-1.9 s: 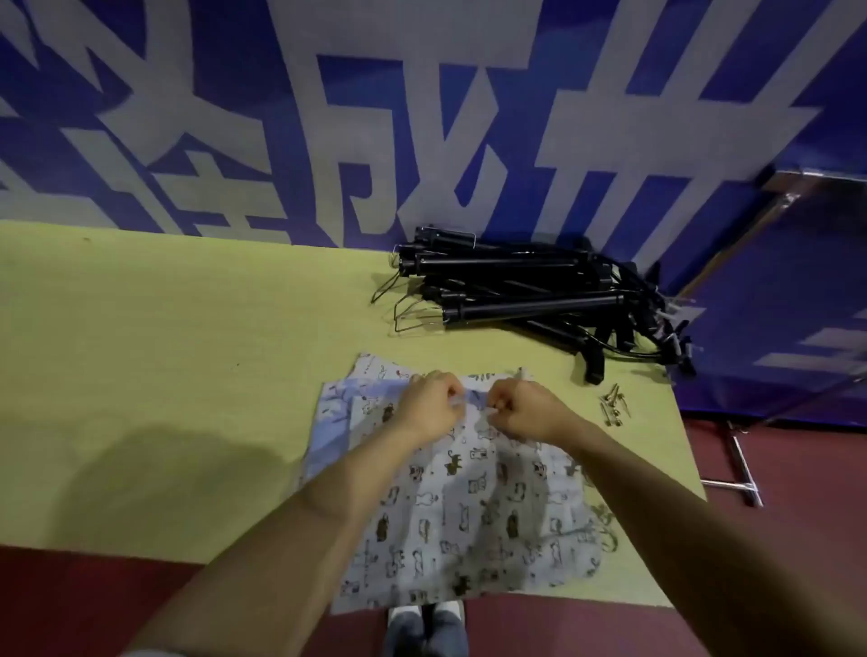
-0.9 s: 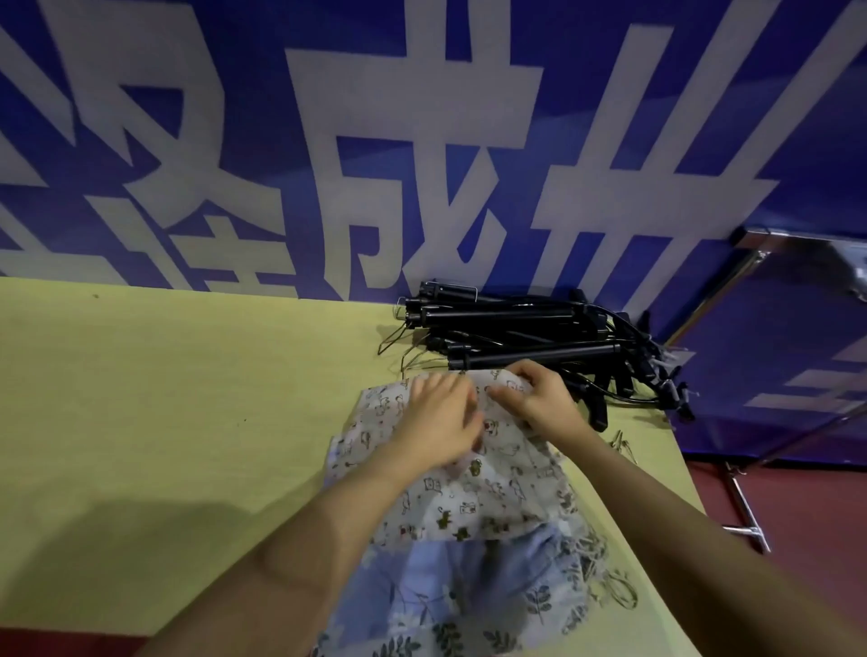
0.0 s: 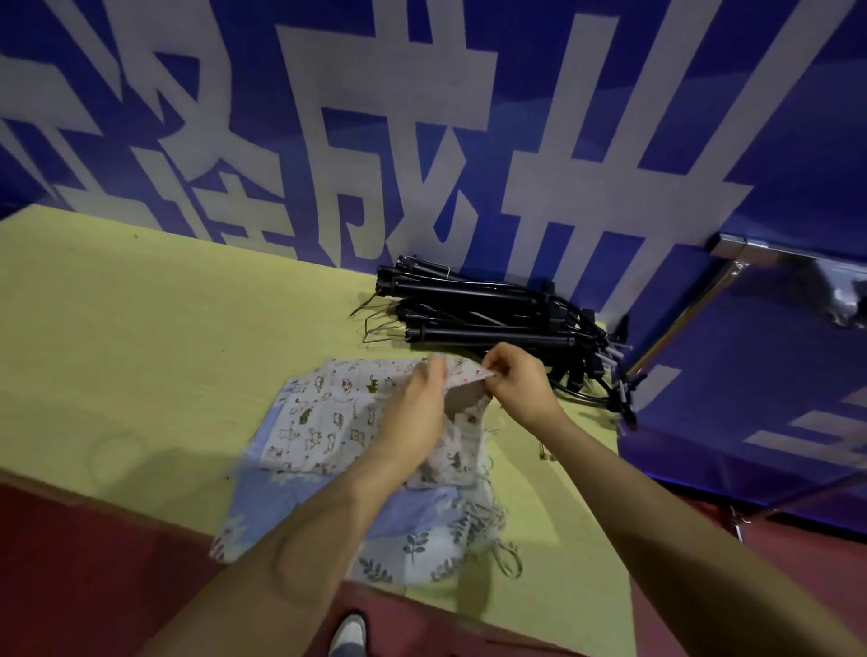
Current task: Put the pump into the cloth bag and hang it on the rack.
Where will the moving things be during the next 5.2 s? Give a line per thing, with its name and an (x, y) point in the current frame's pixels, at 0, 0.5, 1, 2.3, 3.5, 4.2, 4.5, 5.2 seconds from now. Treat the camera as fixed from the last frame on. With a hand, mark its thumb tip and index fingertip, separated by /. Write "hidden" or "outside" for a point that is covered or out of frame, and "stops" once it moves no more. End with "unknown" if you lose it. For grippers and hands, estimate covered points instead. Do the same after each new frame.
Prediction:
white animal-print drawstring bag: (373, 423) (374, 424) (388, 423) (403, 403) (416, 406) (426, 426) (415, 425) (402, 417)
black hand pump: (467, 293) (467, 293) (467, 293) (467, 293) (516, 291) (537, 329) (552, 326) (522, 344)
left hand: (434, 393)/(441, 370) (432, 407)/(468, 344) (460, 417)/(488, 355) (414, 338)/(420, 301) (426, 336)/(425, 307) (414, 385)/(404, 336) (400, 379)/(402, 316) (430, 361)/(434, 300)
right hand: (491, 380)/(483, 374) (506, 383)/(508, 371) (553, 461)/(562, 455) (481, 321)/(482, 310) (500, 302)/(508, 256) (529, 344)/(541, 300) (544, 343)/(555, 309) (493, 367)/(477, 342)

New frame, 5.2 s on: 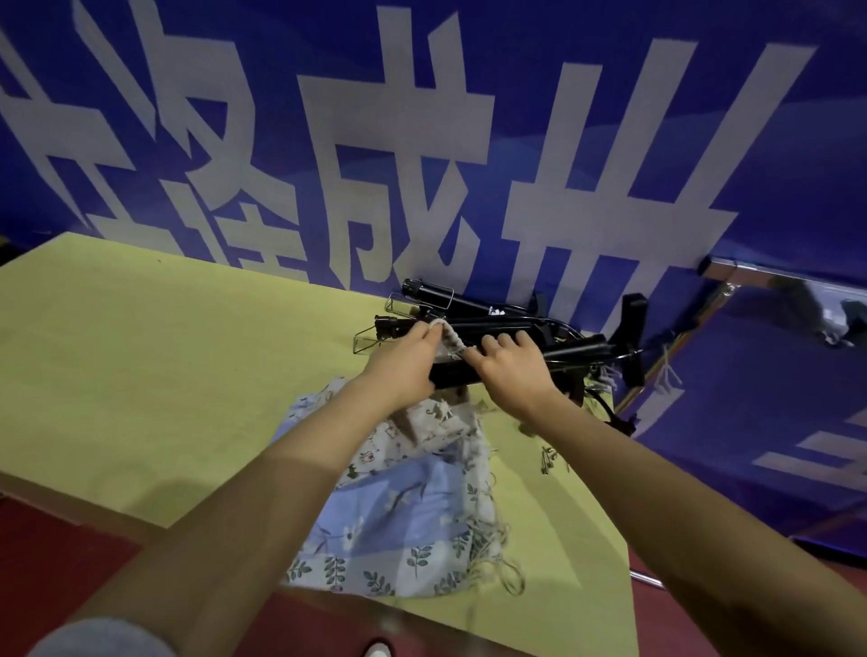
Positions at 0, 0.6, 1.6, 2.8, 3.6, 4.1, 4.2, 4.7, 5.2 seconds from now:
white animal-print drawstring bag: (406, 431) (388, 415) (368, 407) (330, 378) (321, 371) (311, 374) (305, 372) (323, 348) (329, 362)
black hand pump: (522, 362) (449, 284) (403, 275) (375, 273) (344, 279) (346, 269) (351, 268) (345, 246) (337, 255)
left hand: (433, 376)/(437, 320) (426, 331)/(407, 329) (382, 337)/(374, 325) (342, 283)/(345, 240) (321, 271)/(358, 201) (367, 247)/(366, 198) (363, 245)/(374, 208) (380, 231)/(358, 222) (385, 247)/(369, 238)
right hand: (493, 383)/(478, 360) (439, 351)/(447, 330) (420, 318)/(418, 326) (366, 271)/(392, 255) (409, 266)/(397, 241) (404, 223)/(402, 207) (390, 197)/(388, 220) (376, 104)/(354, 149) (383, 138)/(363, 130)

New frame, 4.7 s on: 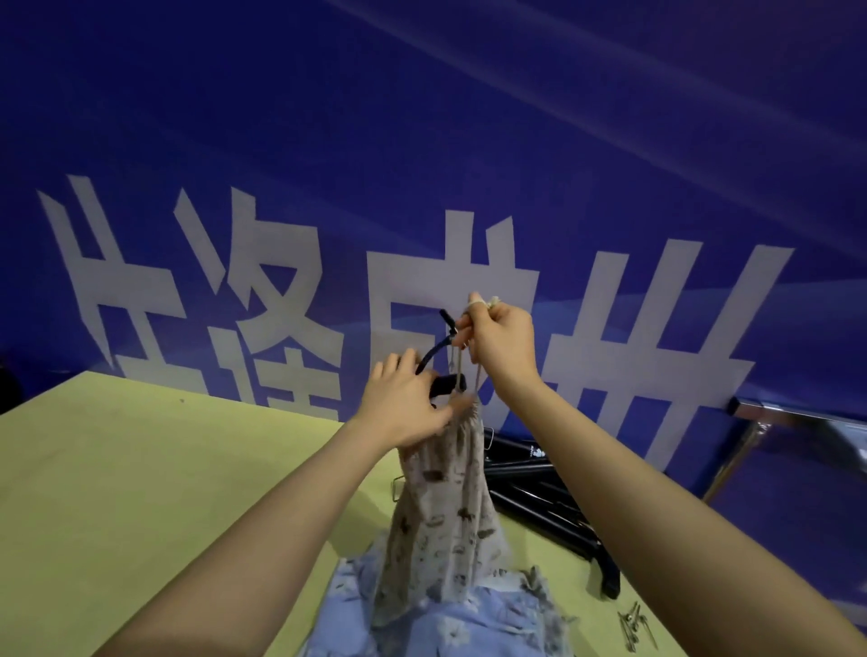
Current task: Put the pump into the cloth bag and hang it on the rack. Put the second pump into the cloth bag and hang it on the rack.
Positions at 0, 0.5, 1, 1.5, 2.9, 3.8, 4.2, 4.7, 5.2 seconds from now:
white animal-print drawstring bag: (436, 522) (444, 536) (488, 529) (737, 622) outside (749, 604) (773, 611) stops
blue floral drawstring bag: (440, 629) (440, 629) (440, 629) (440, 629) (440, 629) (440, 629) (440, 629) (440, 629) outside
black hand pump: (436, 406) (429, 417) (478, 397) (683, 483) (865, 641) (773, 578) (791, 584) stops
left hand: (472, 393)/(436, 379) (472, 406)/(452, 396) (563, 396)/(530, 368) outside/(792, 436) outside (857, 493)/outside (826, 524)/(822, 525) (675, 578)/(678, 581) (537, 638)/(507, 627)
right hand: (476, 292)/(457, 327) (485, 320)/(469, 314) (663, 240)/(618, 300) outside outside outside outside/(866, 539) (720, 596)/(712, 602) (567, 626)/(537, 592)

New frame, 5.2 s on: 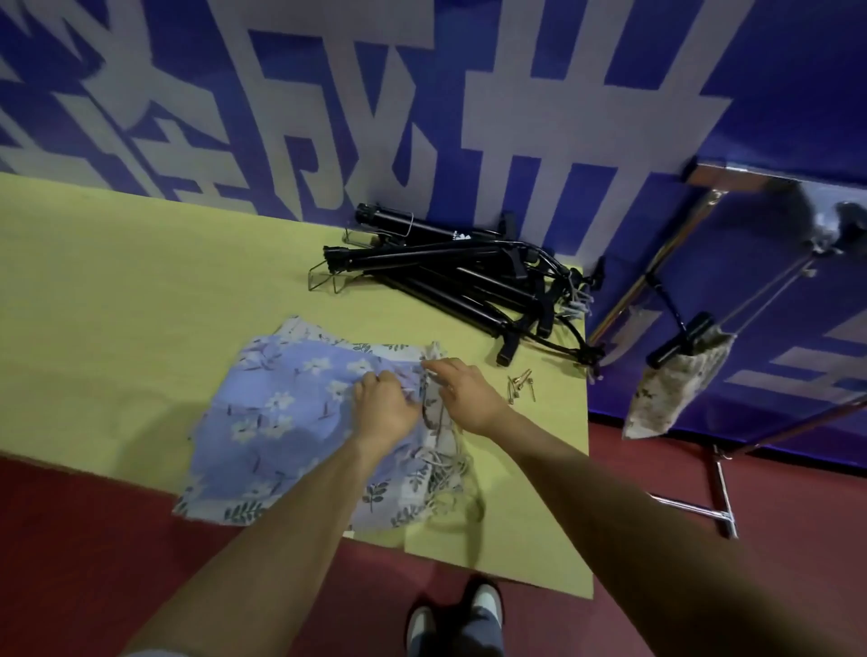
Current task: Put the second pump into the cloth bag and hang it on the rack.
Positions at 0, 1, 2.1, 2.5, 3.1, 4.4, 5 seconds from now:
blue floral drawstring bag: (305, 413) (306, 392) (361, 385) (365, 379) (377, 381) (368, 372) (372, 359)
black hand pump: (420, 255) (420, 255) (420, 255) (420, 255) (420, 255) (428, 259) (450, 227)
left hand: (413, 395)/(392, 387) (403, 343)/(399, 322) (446, 358)/(446, 303) (417, 337)/(430, 294) (390, 320)/(400, 271) (367, 250)/(367, 234) (369, 257)/(370, 244)
right hand: (444, 386)/(424, 361) (437, 310)/(439, 313) (537, 388)/(540, 383) (466, 340)/(465, 343) (409, 312)/(414, 315) (432, 266)/(427, 242) (447, 243)/(451, 207)

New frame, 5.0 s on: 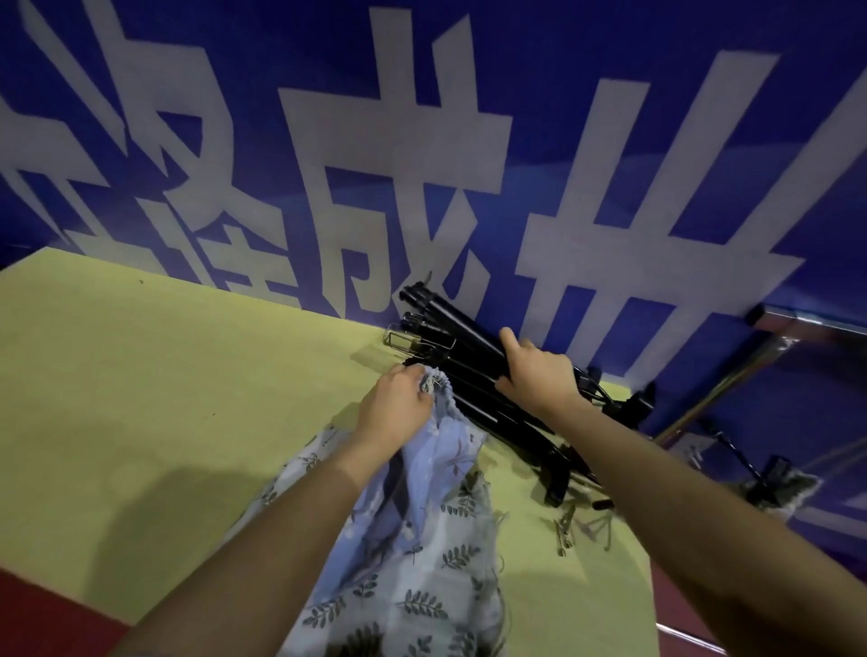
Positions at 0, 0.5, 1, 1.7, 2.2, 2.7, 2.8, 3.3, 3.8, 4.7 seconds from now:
blue floral drawstring bag: (404, 474) (421, 486) (389, 513) (409, 510) (429, 483) (416, 469) (419, 464) (410, 476) (408, 472) (401, 484)
black hand pump: (504, 359) (551, 396) (540, 451) (539, 403) (490, 329) (448, 309) (443, 302) (441, 337) (449, 365) (434, 388)
left hand: (420, 387)/(420, 370) (444, 409)/(435, 370) (420, 438)/(425, 369) (480, 457)/(484, 374) (466, 394)/(447, 371) (445, 391)/(424, 362) (437, 387)/(415, 362) (421, 398)/(403, 373) (426, 393)/(430, 340) (434, 368)/(452, 324)
right hand: (500, 373)/(505, 336) (543, 410)/(552, 371) (550, 466)/(536, 416) (516, 408)/(510, 392) (504, 406)/(511, 390) (483, 403)/(471, 385) (498, 408)/(491, 400) (446, 366)/(444, 321) (434, 385)/(440, 359) (473, 401)/(467, 376)

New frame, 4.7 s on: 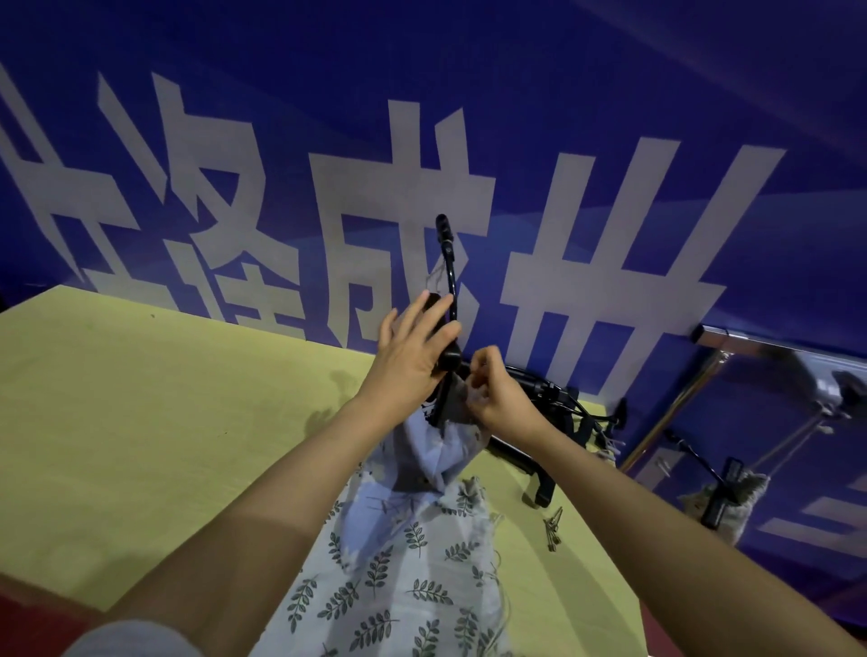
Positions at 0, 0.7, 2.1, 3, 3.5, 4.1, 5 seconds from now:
blue floral drawstring bag: (413, 467) (408, 481) (421, 491) (488, 503) (592, 535) (761, 575) outside
black hand pump: (442, 382) (442, 380) (430, 350) (499, 344) (603, 355) (780, 404) (830, 464)
left hand: (439, 369)/(456, 329) (452, 371)/(458, 338) (469, 333)/(448, 335) (529, 333)/(496, 342) (634, 351)/(592, 367) (823, 403)/(769, 418) (864, 474)/(827, 484)
right hand: (471, 399)/(467, 376) (480, 428)/(490, 427) (500, 258)/(482, 278) (570, 232)/(543, 265) (776, 239)/(723, 274) outside outside

